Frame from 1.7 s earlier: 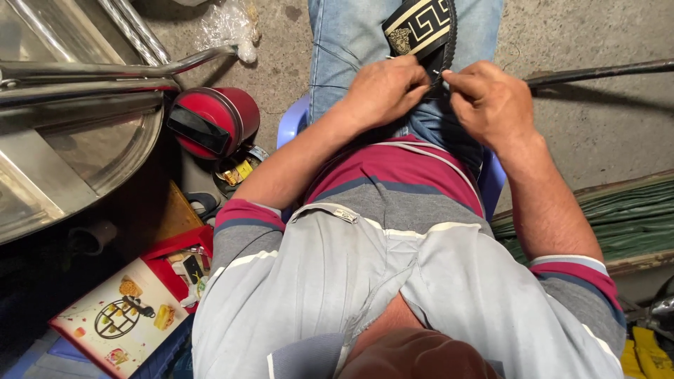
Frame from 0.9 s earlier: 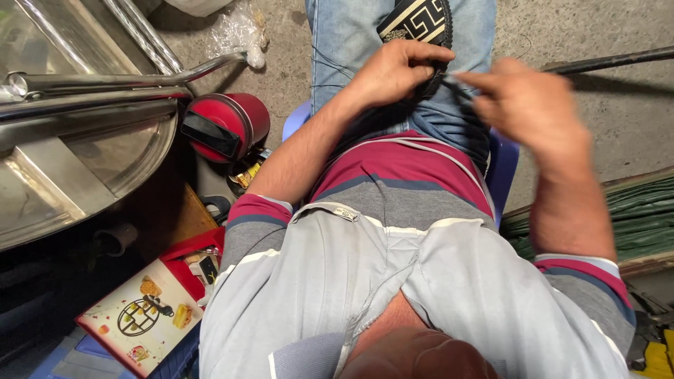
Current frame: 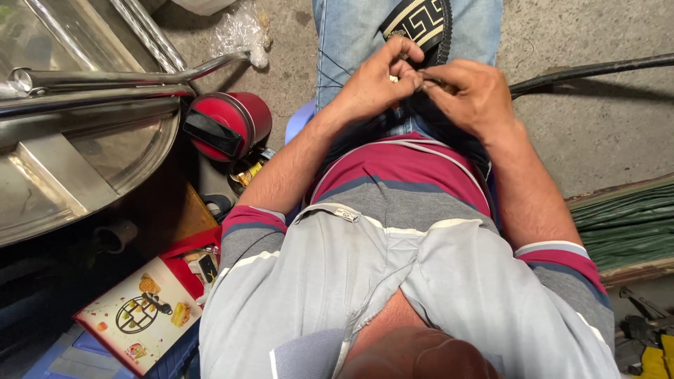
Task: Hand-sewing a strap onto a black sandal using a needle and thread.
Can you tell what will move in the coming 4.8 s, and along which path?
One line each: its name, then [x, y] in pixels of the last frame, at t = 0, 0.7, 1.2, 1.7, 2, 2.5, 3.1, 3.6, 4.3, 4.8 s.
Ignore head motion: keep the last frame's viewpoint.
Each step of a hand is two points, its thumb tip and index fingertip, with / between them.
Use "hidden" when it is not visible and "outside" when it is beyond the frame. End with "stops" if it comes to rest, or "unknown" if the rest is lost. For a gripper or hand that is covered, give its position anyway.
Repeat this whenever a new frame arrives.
brass-handled sewing awl needle: [449, 85] [467, 78] [470, 82] [455, 78] [444, 76] [453, 74] [454, 72] hidden hidden [492, 72]
black sewing thread: [337, 72] [431, 85] [436, 75] [347, 42] [332, 19] [353, 47] [349, 48] [339, 52] [481, 60] [340, 57]
left hand: [418, 78]/[419, 61] [414, 95]/[420, 97] [416, 80]/[433, 70] outside [391, 64]/[408, 49] [442, 82]/[442, 74] [444, 79]/[444, 75] [430, 87]/[430, 90] [436, 64]/[463, 48] [427, 87]/[428, 67]
right hand: [430, 81]/[425, 75] [450, 75]/[452, 65] [449, 80]/[449, 80] [474, 73]/[464, 50] [469, 88]/[449, 69] [463, 87]/[454, 66] [468, 72]/[455, 65] [464, 80]/[454, 70] [520, 84]/[502, 58] [460, 76]/[466, 65]

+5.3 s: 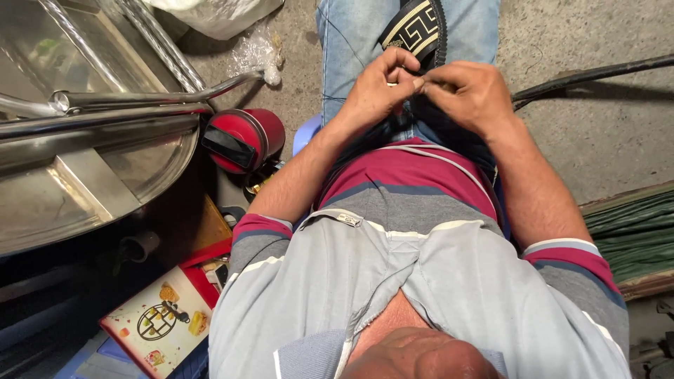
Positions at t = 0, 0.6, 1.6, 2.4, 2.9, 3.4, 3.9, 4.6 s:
brass-handled sewing awl needle: [447, 85] hidden hidden [444, 75] [449, 73] [446, 73] [447, 78] [482, 70]
black sewing thread: [419, 82] [453, 71] hidden [349, 60] [348, 67] [337, 65] [342, 66] [449, 68]
left hand: [420, 78]/[415, 72] [409, 91]/[415, 88] [422, 79]/[430, 66] [435, 84]/[434, 75] [439, 81]/[441, 75] [421, 84]/[420, 88] [425, 81]/[433, 61] [426, 70]/[444, 50]
right hand: [430, 83]/[428, 77] [458, 80]/[460, 61] [462, 67]/[455, 61] [468, 83]/[450, 67] [466, 73]/[451, 67] [463, 79]/[447, 69] [453, 82]/[446, 69] [459, 76]/[464, 63]

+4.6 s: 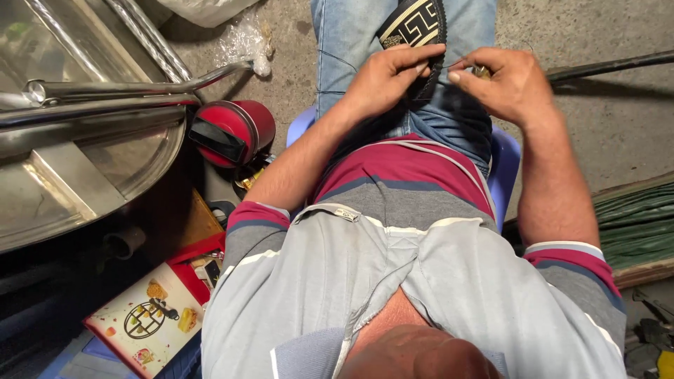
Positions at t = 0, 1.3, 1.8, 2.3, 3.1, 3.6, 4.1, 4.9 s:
brass-handled sewing awl needle: [479, 71] [473, 66] [445, 84] [659, 40] hidden hidden [584, 58] [565, 48]
black sewing thread: [447, 68] [439, 64] [415, 76] [467, 72] [466, 61] [502, 65] [476, 70] [481, 56]
left hand: [424, 70]/[441, 50] [431, 68]/[432, 65] [415, 84]/[408, 69] [410, 79]/[415, 84] [420, 89]/[415, 67] [424, 85]/[422, 72] stops
right hand: [456, 77]/[460, 64] [448, 66]/[452, 56] [425, 81]/[422, 74] [668, 23]/[654, 25] [486, 57]/[485, 39] [628, 69]/[625, 70] [549, 48]/[539, 25] [535, 43]/[548, 38]

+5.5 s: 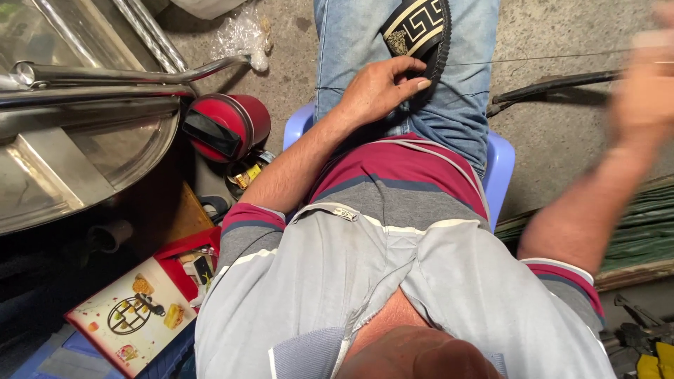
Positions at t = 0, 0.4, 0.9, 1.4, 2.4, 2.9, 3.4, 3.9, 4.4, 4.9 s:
black sandal with gold patterned strap: [421, 34] [418, 35] [422, 30] [421, 39] [424, 36] [421, 35] [413, 48] [407, 48] stops
brass-handled sewing awl needle: [503, 67] [471, 75] [486, 75] [477, 68] [454, 67] [447, 65] [432, 86] [424, 80] [429, 80] [473, 77]
black sewing thread: [451, 65] [432, 70] [443, 79] [353, 53] [347, 59] [343, 54] [335, 60] [330, 80] [331, 76] [335, 73]
left hand: [425, 83]/[423, 71] [416, 71]/[423, 69] [428, 88]/[430, 54] [231, 5]/outside [445, 76]/[445, 68] [437, 75]/[439, 69] [416, 97]/[414, 92] [411, 85]/[415, 77] [407, 87]/[432, 61] [410, 83]/[418, 68]

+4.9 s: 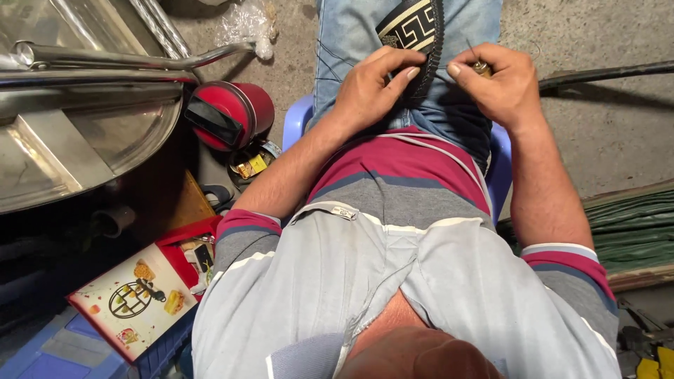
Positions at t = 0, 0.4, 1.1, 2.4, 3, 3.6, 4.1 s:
brass-handled sewing awl needle: [480, 68] [472, 68] hidden [469, 31] [434, 62] [444, 58] hidden
black sewing thread: [337, 61] [428, 70] [474, 62] [349, 47] [332, 57] [338, 59] [326, 60]
left hand: [415, 73]/[423, 57] [406, 85]/[404, 67] [404, 79]/[409, 71] outside/[290, 7] [425, 73]/[420, 64] [436, 71]/[435, 66] [421, 70]/[427, 73]
right hand: [450, 71]/[453, 71] [451, 68]/[445, 77] [617, 44]/[628, 5] [476, 55]/[464, 36] [461, 71]/[440, 55] [451, 66]/[445, 54] [450, 72]/[441, 57]

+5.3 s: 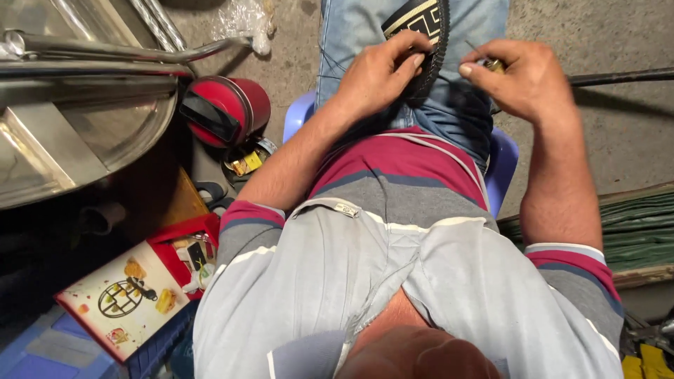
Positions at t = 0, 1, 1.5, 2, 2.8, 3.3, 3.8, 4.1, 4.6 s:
brass-handled sewing awl needle: [492, 65] [475, 67] [468, 68] [474, 73] [439, 60] [442, 63] stops
black sewing thread: [335, 65] [470, 63] [408, 56] [436, 77] [375, 72] [338, 68] [340, 65] [331, 68] [337, 74]
left hand: [420, 64]/[429, 51] [408, 74]/[409, 79] [409, 74]/[420, 70] [418, 77]/[422, 67] [379, 63]/[393, 39] [434, 75]/[433, 65] [437, 75]/[439, 68] [416, 86]/[414, 82] [418, 75]/[427, 63]
right hand: [466, 71]/[472, 58] outside [448, 64]/[447, 61] [450, 74]/[456, 76] [472, 73]/[446, 59] [469, 74]/[449, 55] [462, 70]/[448, 55] stops

